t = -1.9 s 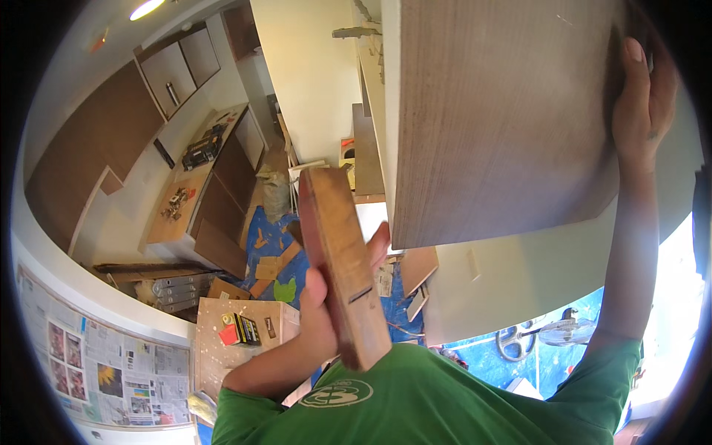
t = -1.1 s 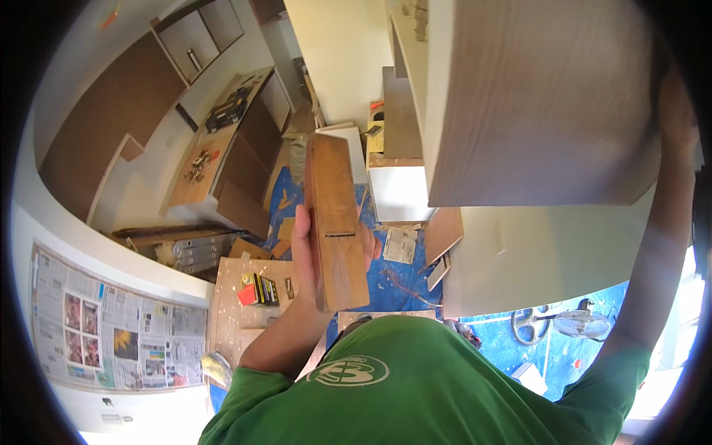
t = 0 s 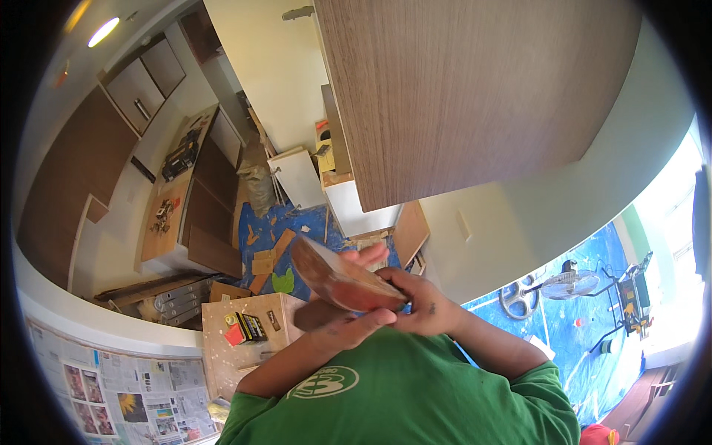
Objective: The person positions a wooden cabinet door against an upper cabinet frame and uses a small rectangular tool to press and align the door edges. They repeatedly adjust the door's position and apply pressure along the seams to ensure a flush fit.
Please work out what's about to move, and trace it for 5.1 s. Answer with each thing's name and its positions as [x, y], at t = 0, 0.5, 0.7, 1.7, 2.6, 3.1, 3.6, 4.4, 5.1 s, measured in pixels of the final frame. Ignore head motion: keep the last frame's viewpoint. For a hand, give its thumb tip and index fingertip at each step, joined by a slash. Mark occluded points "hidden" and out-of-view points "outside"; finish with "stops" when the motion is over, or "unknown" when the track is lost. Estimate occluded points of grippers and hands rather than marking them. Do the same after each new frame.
wooden hand plane: [347, 278] [378, 298] [389, 285] [380, 252] [340, 292] [344, 298] [356, 310] [313, 333] [265, 354]
left hand: [388, 320]/[361, 245] [280, 244]/[291, 248] [330, 289]/[328, 246] [375, 286]/[367, 238] [345, 312]/[328, 292] [353, 319]/[339, 303] [359, 332]/[349, 318] [323, 343]/[326, 348] [268, 353]/[279, 351]
right hand: [381, 322]/[372, 279] [426, 310]/[421, 271] [442, 290]/[438, 252] [423, 261]/[441, 218] [529, 169]/[501, 158] [470, 220]/[458, 214] [436, 340]/[436, 336] [434, 330]/[435, 327] [438, 335]/[439, 334]

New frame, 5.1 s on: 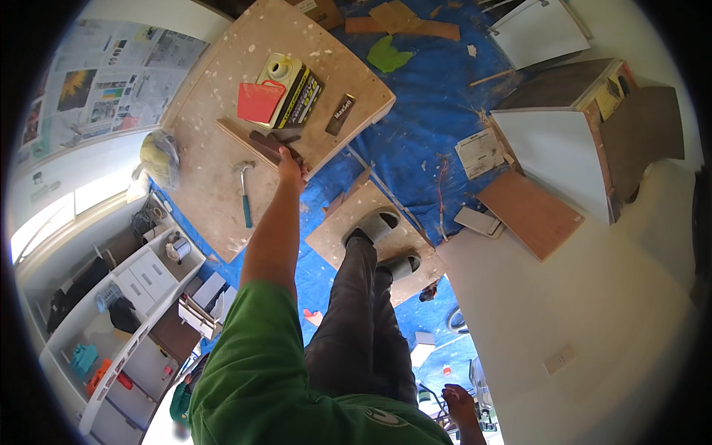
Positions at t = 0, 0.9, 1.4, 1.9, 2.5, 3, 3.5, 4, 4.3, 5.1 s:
wooden hand plane: [275, 149] [291, 146] [291, 146] [291, 146] [291, 146] [291, 146] hidden hidden hidden hidden
flat dark metal blade: [340, 115] [345, 108] hidden hidden [493, 375] outside [471, 423] hidden hidden hidden
left hand: [281, 146]/[298, 154] [339, 130]/[328, 125] [321, 124]/[314, 122] [383, 224]/[383, 218] [434, 386]/[442, 370] [509, 421]/[508, 408] [542, 390]/[498, 392] unknown
right hand: [446, 394]/[446, 388] [429, 390]/[431, 383] [418, 380]/[417, 374] [422, 368]/[422, 357] [472, 348]/[459, 341] [477, 433]/[453, 424] [452, 400]/[438, 398] [414, 395]/[412, 391] [417, 388]/[415, 382] [447, 375]/[446, 371]

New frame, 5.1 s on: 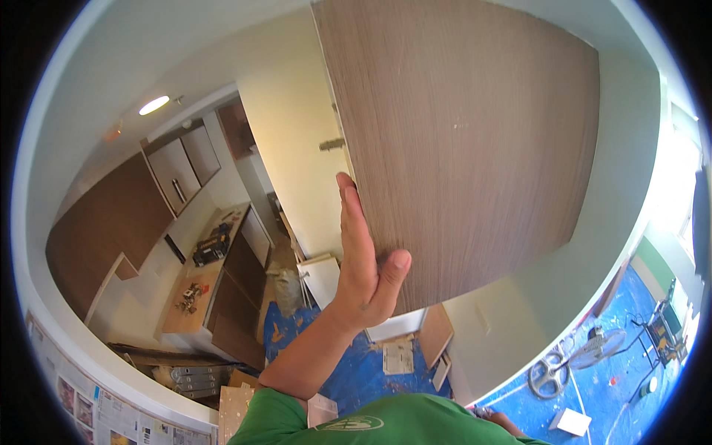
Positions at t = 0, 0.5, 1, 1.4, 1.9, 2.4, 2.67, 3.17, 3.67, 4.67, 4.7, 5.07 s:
flat dark metal blade: hidden hidden [487, 397] [516, 340] [565, 15] outside outside outside outside outside outside outside
left hand: [400, 250]/[346, 183] [373, 81]/[307, 26] [332, 1]/[325, 18] [352, 5]/[338, 19] [378, 33]/[349, 10] [386, 36]/[340, 8] [394, 39]/[344, 13] [391, 41]/[341, 22] [391, 38]/[337, 25] [385, 42]/[332, 14] stops
right hand: [480, 415]/[483, 415] [475, 403]/[477, 403] [476, 399]/[475, 399] [508, 343]/[506, 337] [560, 46]/outside outside outside outside outside outside outside outside

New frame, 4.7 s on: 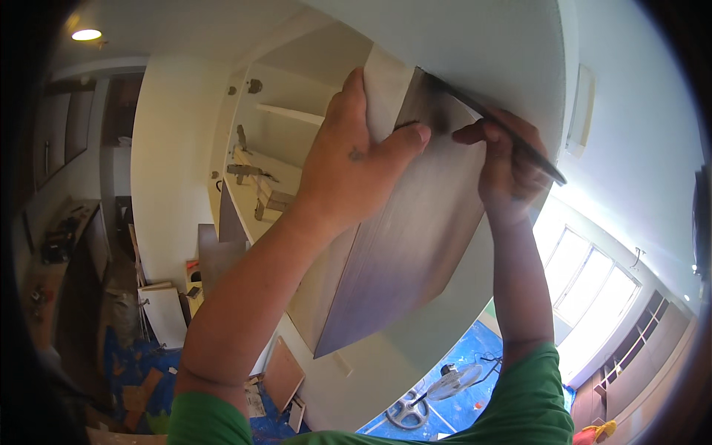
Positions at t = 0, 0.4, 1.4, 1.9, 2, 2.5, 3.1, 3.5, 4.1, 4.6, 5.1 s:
flat dark metal blade: [496, 122] [496, 124] [438, 352] [366, 415] [368, 425] [372, 396] [408, 314] [407, 313] [417, 313] [424, 325] [410, 314]
left hand: [411, 130]/[370, 74] [410, 130]/[372, 76] [434, 105]/[398, 69] [339, 71]/[349, 50] [300, 56]/[317, 34] [359, 200]/[319, 141] [369, 218]/[329, 159] [383, 226]/[329, 171] [365, 217]/[319, 170] [381, 229]/[337, 186] [365, 219]/[301, 167]
right hand: [486, 134]/[483, 117] [504, 131]/[493, 112] [434, 355]/[430, 355] [365, 417]/[367, 426] [363, 424]/[366, 433] [373, 391]/[368, 391] [419, 304]/[412, 288] [420, 303]/[409, 285] [430, 305]/[416, 286] [429, 312]/[426, 300] [414, 302]/[410, 299]

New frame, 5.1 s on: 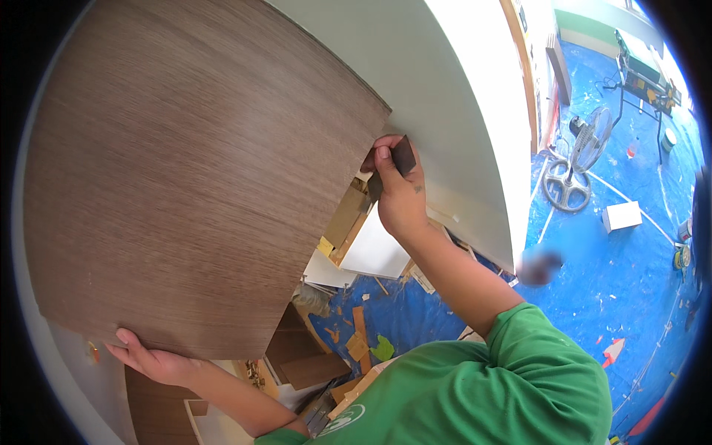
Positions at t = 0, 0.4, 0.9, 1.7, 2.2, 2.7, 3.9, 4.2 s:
flat dark metal blade: [392, 167] [376, 173] [365, 160] [366, 159] [357, 170] [361, 161] [370, 176] [376, 260]
right hand: [379, 147]/[374, 144] [373, 147]/[362, 150] [374, 118]/[334, 115] [383, 116]/[330, 112] [385, 113]/[323, 114] [380, 120]/[325, 115] [385, 121]/[361, 121] [366, 222]/[357, 223]

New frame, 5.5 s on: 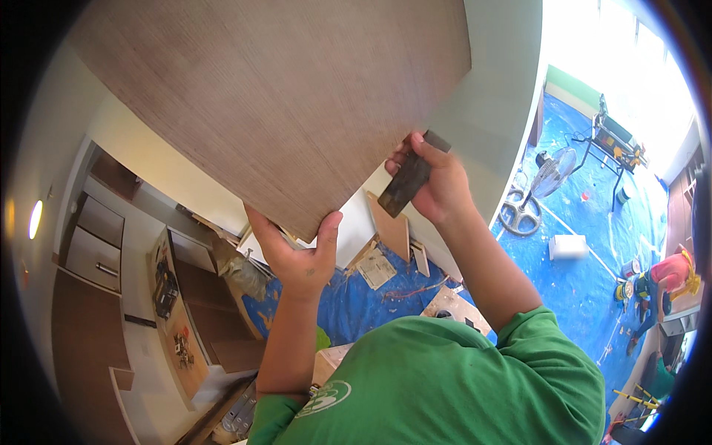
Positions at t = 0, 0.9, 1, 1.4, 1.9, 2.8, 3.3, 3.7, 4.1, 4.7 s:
flat dark metal blade: [413, 175] [432, 256] [432, 225] [431, 158] [443, 114] [428, 143] [422, 144] [421, 142] [414, 143] [399, 147]
left hand: [334, 215]/[254, 188] [372, 299]/[333, 281] [403, 263]/[353, 235] [327, 138]/[302, 83] [309, 119]/[288, 75] [310, 117]/[278, 74] stops
right hand: [418, 135]/[409, 138] [437, 226]/[419, 236] [443, 191]/[414, 197] [454, 127]/[412, 123] [442, 84]/[429, 100] [445, 127]/[401, 135] [436, 132]/[399, 138] [437, 132]/[402, 144] [432, 130]/[392, 126] [414, 125]/[378, 123]

